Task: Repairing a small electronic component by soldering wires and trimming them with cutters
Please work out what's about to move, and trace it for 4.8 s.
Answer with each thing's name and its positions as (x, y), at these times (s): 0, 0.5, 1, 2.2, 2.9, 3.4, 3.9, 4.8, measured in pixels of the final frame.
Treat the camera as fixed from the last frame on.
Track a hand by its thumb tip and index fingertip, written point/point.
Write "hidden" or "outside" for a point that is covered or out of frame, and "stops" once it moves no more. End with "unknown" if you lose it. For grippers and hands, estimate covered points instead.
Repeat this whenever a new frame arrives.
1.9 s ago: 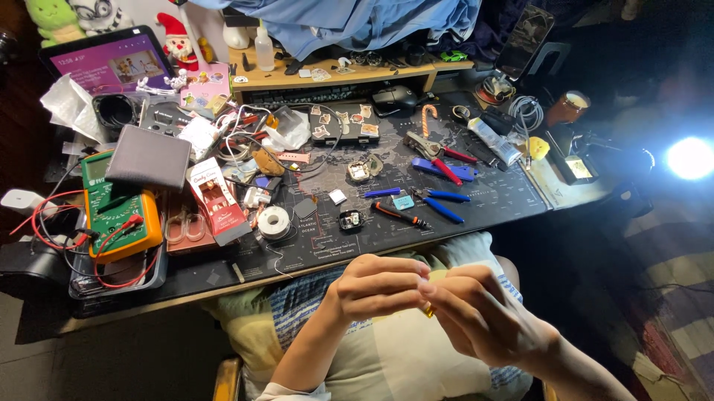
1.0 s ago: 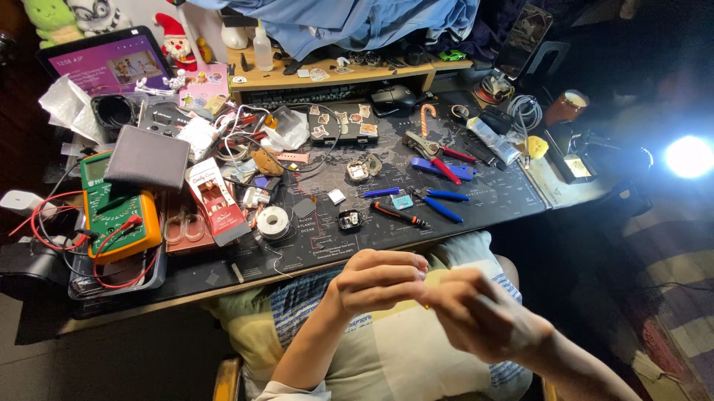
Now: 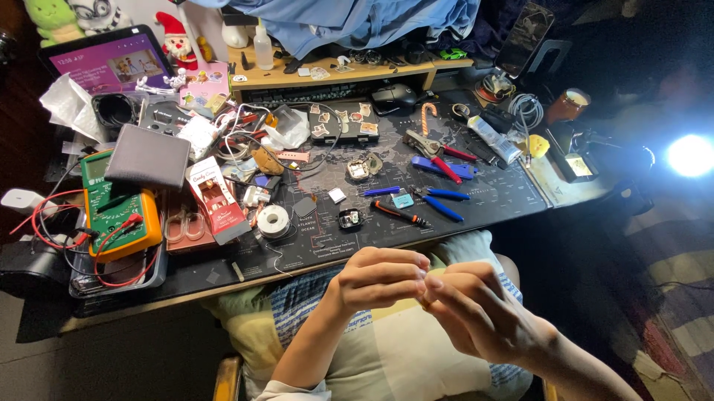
small silver battery with yellow tape: (424, 297) (426, 300) (429, 297) (429, 285) (429, 278) (423, 278) (418, 261) (318, 199)
left hand: (414, 287)/(421, 283) (416, 290)/(425, 288) (422, 288)/(426, 282) (418, 280)/(429, 277) (419, 275)/(423, 269) (415, 275)/(417, 276) (411, 259)/(414, 269) (318, 209)/(322, 209)
right hand: (433, 299)/(437, 280) (438, 304)/(432, 263) (444, 299)/(418, 278) (432, 299)/(434, 286) (444, 290)/(449, 282) (444, 281)/(438, 271) (464, 289)/(444, 276) (419, 202)/(423, 204)

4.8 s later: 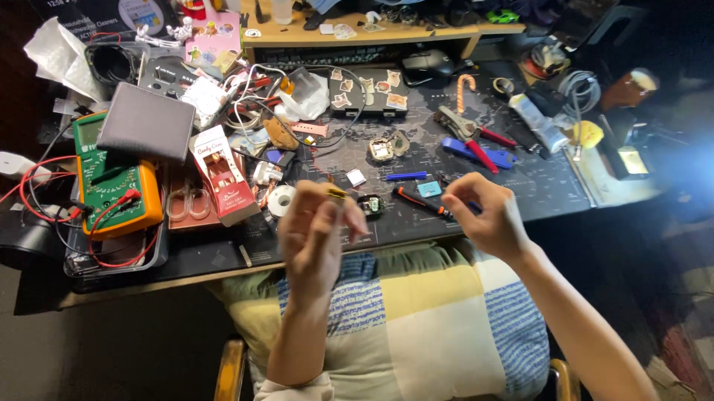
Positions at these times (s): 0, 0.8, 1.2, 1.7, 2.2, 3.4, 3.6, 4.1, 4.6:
small silver battery with yellow tape: (335, 196) (368, 154) (377, 162) (386, 161) (390, 167) (385, 167) (386, 170) (388, 177) (384, 180)
left hand: (334, 209)/(339, 207) (371, 160)/(371, 173) (379, 164)/(375, 177) (387, 169)/(385, 170) (389, 171)/(389, 173) (382, 175)/(382, 176) (382, 174)/(382, 175) (380, 178)/(384, 184) (381, 185)/(377, 191)
right hand: (446, 196)/(451, 199) (414, 117)/(407, 114) (407, 126)/(396, 122) (399, 157)/(390, 147) (391, 160)/(402, 156) (391, 159)/(388, 158) (395, 166)/(390, 165) (398, 171)/(398, 179) (393, 161)/(387, 157)

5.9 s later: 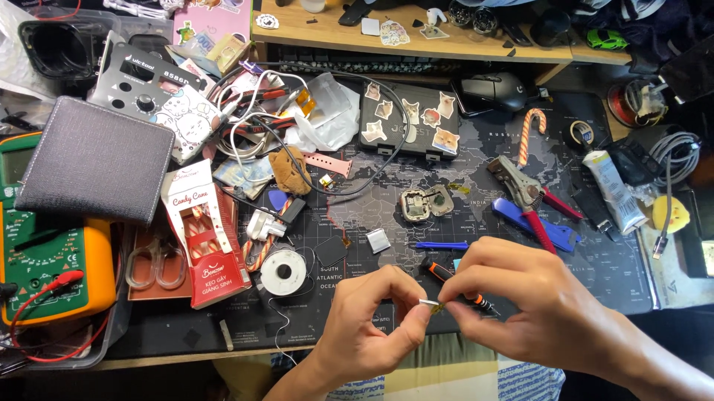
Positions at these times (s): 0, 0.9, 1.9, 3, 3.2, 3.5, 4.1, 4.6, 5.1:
small silver battery with yellow tape: (431, 304) (437, 314) (461, 338) (462, 333) (465, 334) (469, 332) (462, 325) (474, 328) (475, 322)
left hand: (428, 307)/(419, 308) (437, 323)/(423, 317) (443, 351)/(454, 341) (456, 341)/(443, 335) (456, 342)/(446, 336) (459, 340)/(453, 343) (454, 331)/(453, 322) (459, 335)/(464, 333) (458, 330)/(463, 327)
right hand: (445, 301)/(444, 300) (447, 310)/(458, 308) (500, 390)/(500, 383) (475, 346)/(543, 366) (475, 340)/(538, 356) (476, 339)/(519, 348) (478, 326)/(486, 325) (486, 321)/(486, 328) (492, 319)/(490, 330)

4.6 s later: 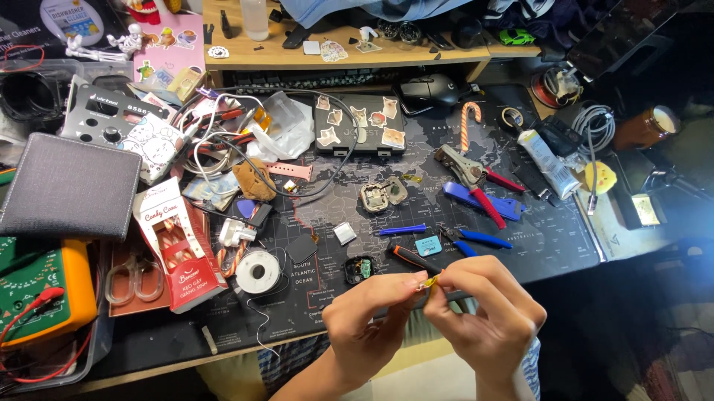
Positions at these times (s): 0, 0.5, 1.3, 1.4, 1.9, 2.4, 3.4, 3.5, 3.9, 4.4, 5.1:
small silver battery with yellow tape: (426, 284) (427, 280) (422, 283) (420, 282) (415, 285) (419, 287) (394, 252) (398, 253) (403, 268) (399, 271) (398, 276)
blue-handled flush cutters: (469, 241) (469, 241) (469, 241) (469, 241) (469, 241) (469, 241) (494, 240) (493, 249) (470, 278) (465, 289) (471, 296)
left hand: (415, 293)/(417, 288) (415, 290)/(416, 283) (419, 290)/(408, 285) (418, 290)/(408, 286) (417, 293)/(407, 289) (415, 293)/(403, 287) (395, 260)/(390, 256) (399, 256)/(395, 259) (402, 261)/(398, 279) (398, 266)/(386, 284) (399, 270)/(383, 287)
right hand: (435, 276)/(437, 282) (442, 276)/(441, 284) (436, 307)/(435, 289) (436, 308)/(432, 290) (419, 302)/(429, 293) (476, 263)/(478, 266) (492, 250)/(495, 232) (483, 263)/(502, 249) (463, 305)/(498, 286) (462, 317)/(500, 305) (472, 326)/(498, 308)

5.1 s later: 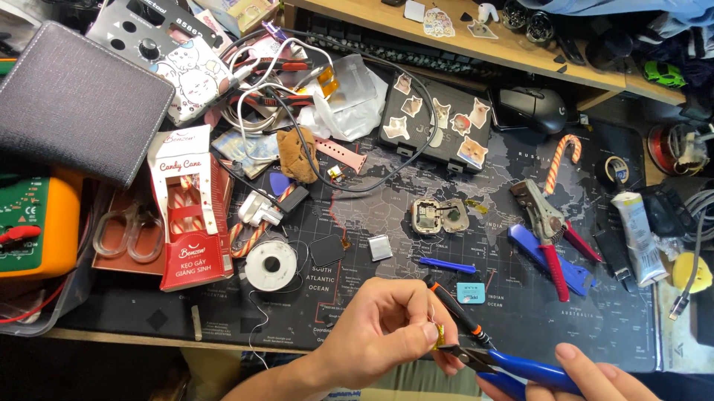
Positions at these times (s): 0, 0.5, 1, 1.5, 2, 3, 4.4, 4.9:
small silver battery with yellow tape: (436, 333) (439, 340) (439, 345) (440, 348) (442, 359) (461, 343) (450, 350) (449, 346)
left hand: (441, 329)/(412, 338) (443, 335)/(417, 343) (442, 336)/(417, 347) (443, 343)/(417, 349) (446, 352)/(420, 360) (461, 351)/(463, 339) (457, 352)/(457, 353) (457, 352)/(462, 348)
right hand: (486, 394)/(528, 391) (485, 379)/(541, 389) (486, 390)/(534, 377) (484, 385)/(537, 379) (497, 385)/(541, 379) (497, 373)/(537, 386) (493, 386)/(533, 387) (496, 381)/(526, 381)

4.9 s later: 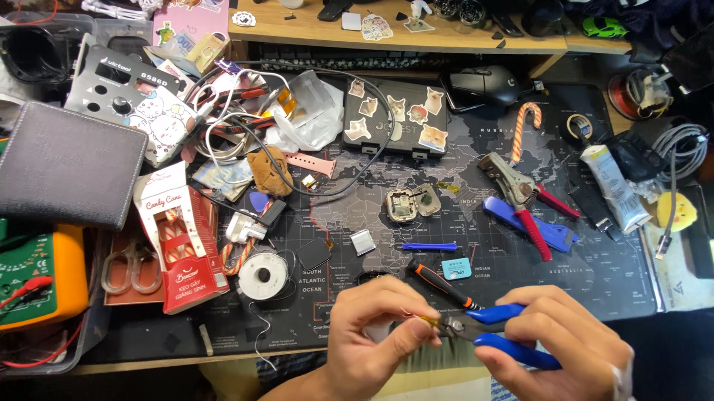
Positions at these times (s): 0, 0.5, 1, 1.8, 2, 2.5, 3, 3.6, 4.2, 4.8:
blue-handled flush cutters: (488, 329) (466, 324) (466, 323) (453, 331) (451, 332) (463, 329) (451, 325) (441, 334) (440, 342) (512, 260)
left hand: (429, 322)/(435, 319) (431, 322)/(426, 311) (431, 321)/(421, 315) (430, 318)/(429, 313) (429, 316)/(429, 314) (427, 316)/(426, 318) (422, 307)/(426, 314) (422, 308)/(426, 315) (413, 314)/(422, 322) (429, 318)/(429, 311)
right hand: (475, 344)/(505, 340) (466, 342)/(470, 340) (466, 341)/(471, 339) (474, 332)/(467, 353) (472, 332)/(465, 352) (457, 348)/(469, 333) (458, 337)/(432, 323) (462, 329)/(422, 361) (458, 330)/(427, 376) (497, 261)/(512, 243)

